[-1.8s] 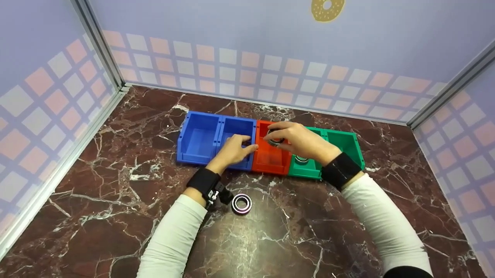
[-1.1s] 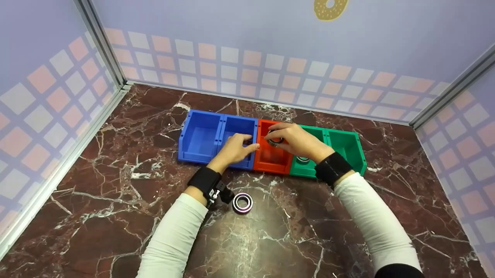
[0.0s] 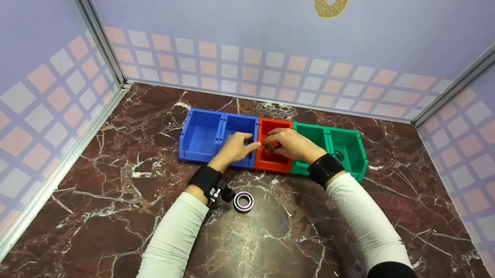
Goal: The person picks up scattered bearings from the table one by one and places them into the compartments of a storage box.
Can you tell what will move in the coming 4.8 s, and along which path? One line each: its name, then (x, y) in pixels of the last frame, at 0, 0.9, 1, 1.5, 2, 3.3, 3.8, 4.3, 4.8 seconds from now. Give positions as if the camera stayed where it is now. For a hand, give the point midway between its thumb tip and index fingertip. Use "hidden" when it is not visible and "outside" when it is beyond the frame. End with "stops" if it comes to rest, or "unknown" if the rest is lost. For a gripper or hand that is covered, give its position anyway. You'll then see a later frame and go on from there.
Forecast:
right hand: (265, 145) (264, 149) (264, 150) (264, 151) (265, 151) (269, 144) (302, 140) (321, 144) (322, 144)

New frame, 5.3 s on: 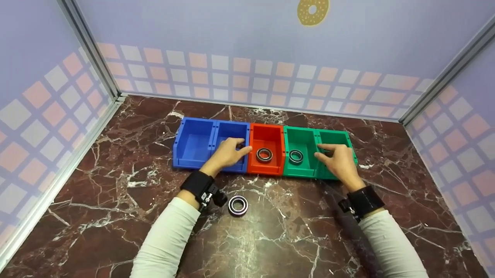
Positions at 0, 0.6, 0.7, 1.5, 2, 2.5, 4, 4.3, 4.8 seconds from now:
black and silver ball bearing: (237, 205) (237, 205) (237, 205) (239, 207) (240, 207) (240, 207) (239, 203) (239, 197) (238, 185)
left hand: (246, 140) (251, 173) (250, 182) (247, 211) (241, 210) (241, 208) (238, 201) (238, 196) (239, 186)

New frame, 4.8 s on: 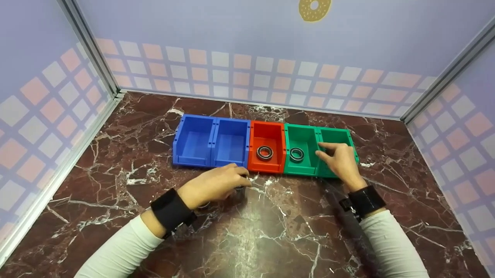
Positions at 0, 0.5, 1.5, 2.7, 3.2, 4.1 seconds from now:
black and silver ball bearing: (238, 183) (236, 166) (232, 142) (231, 135) (232, 137) (234, 143)
left hand: (239, 184) (237, 167) (236, 144) (235, 135) (236, 137) (236, 143)

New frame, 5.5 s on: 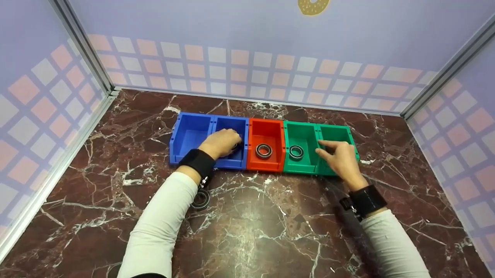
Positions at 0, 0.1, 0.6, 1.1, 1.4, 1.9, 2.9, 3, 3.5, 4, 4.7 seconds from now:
left hand: (233, 144) (232, 144) (232, 144) (231, 143) (235, 141) (229, 154) (213, 200) (212, 202) (208, 205) stops

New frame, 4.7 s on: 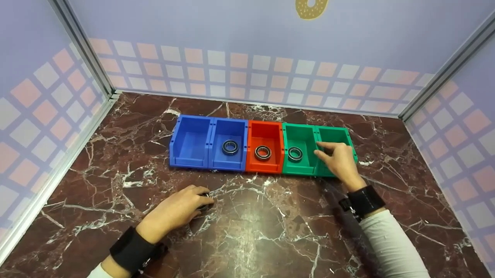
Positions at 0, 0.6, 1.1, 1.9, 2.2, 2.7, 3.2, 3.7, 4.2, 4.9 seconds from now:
black and silver ball bearing: (201, 202) (201, 202) (200, 200) (195, 177) (190, 163) (190, 145) (191, 133) (192, 131) (195, 133) (196, 137)
left hand: (206, 204) (204, 204) (204, 203) (199, 179) (195, 166) (196, 147) (196, 134) (198, 130) (200, 131) (200, 134)

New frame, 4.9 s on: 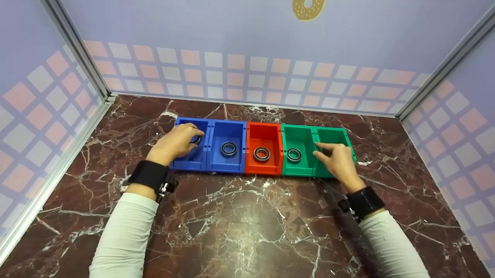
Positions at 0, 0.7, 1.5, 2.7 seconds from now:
left hand: (198, 136) (199, 139) (195, 146) (193, 147)

